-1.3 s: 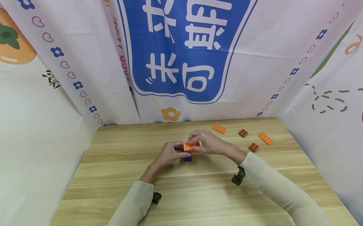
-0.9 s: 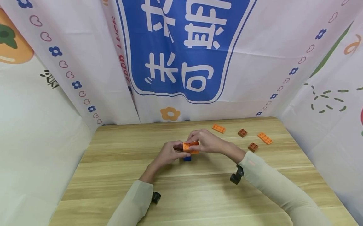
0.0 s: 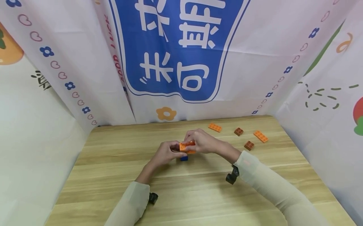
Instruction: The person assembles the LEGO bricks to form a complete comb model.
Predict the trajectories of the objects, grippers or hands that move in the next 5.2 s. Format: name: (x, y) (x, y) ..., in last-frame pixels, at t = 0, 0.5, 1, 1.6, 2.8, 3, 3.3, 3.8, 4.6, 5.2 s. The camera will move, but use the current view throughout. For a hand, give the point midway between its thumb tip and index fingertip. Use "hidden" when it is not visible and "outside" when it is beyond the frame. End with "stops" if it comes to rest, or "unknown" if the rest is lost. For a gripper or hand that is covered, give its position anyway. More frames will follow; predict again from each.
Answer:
right hand: (178, 146) (178, 147) (181, 146) (193, 144) (222, 146) (225, 146) (231, 147) (239, 147) (242, 148) (242, 147)

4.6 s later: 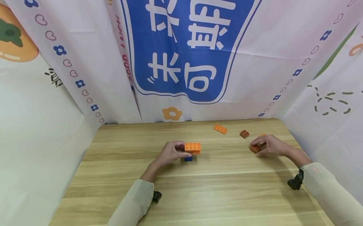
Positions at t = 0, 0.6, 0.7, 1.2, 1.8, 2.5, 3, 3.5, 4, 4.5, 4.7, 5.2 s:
brown square LEGO brick: (255, 149) (254, 150) (253, 149) (248, 149) (238, 151) (226, 153) (217, 153) (209, 150) (201, 146) (195, 143) (193, 143) (190, 144)
right hand: (248, 151) (247, 150) (247, 150) (241, 150) (231, 152) (219, 154) (210, 153) (202, 151) (194, 147) (188, 145) (186, 144) (182, 144)

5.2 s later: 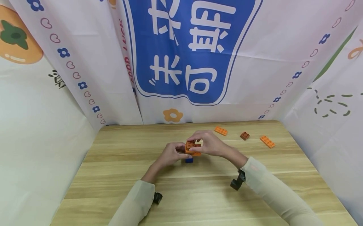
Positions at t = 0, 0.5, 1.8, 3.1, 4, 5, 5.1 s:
right hand: (183, 146) (183, 145) (182, 146) (202, 135) (213, 131) stops

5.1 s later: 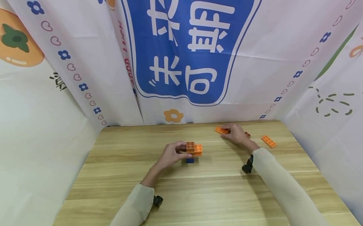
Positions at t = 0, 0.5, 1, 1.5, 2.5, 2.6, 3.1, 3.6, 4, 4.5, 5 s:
orange flat LEGO plate: (222, 131) (221, 132) (221, 134) (218, 133) (211, 134) (210, 135) (204, 138) (199, 141) (195, 144) stops
right hand: (216, 132) (216, 133) (216, 134) (213, 134) (206, 137) (205, 137) (199, 140) (194, 143) (191, 145) (189, 145) (187, 145)

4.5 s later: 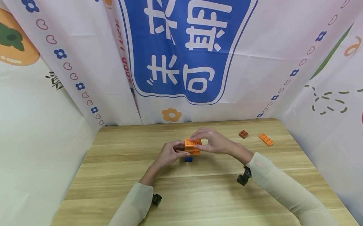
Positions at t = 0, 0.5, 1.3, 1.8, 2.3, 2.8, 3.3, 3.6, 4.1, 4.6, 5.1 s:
right hand: (187, 144) (185, 144) (185, 144) (184, 144) (187, 144) (196, 142) (205, 141) (212, 140) (222, 138) (232, 137) (236, 135)

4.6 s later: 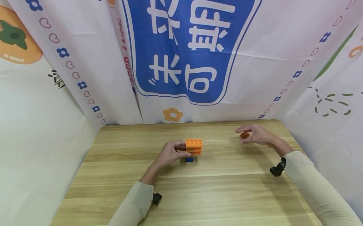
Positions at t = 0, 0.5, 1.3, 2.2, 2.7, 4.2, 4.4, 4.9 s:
brown square LEGO brick: (244, 135) (244, 135) (244, 136) (243, 138) (239, 140) (220, 139) (217, 138) (210, 137)
right hand: (233, 137) (237, 136) (239, 137) (237, 139) (233, 140) (213, 140) (211, 139) (203, 139)

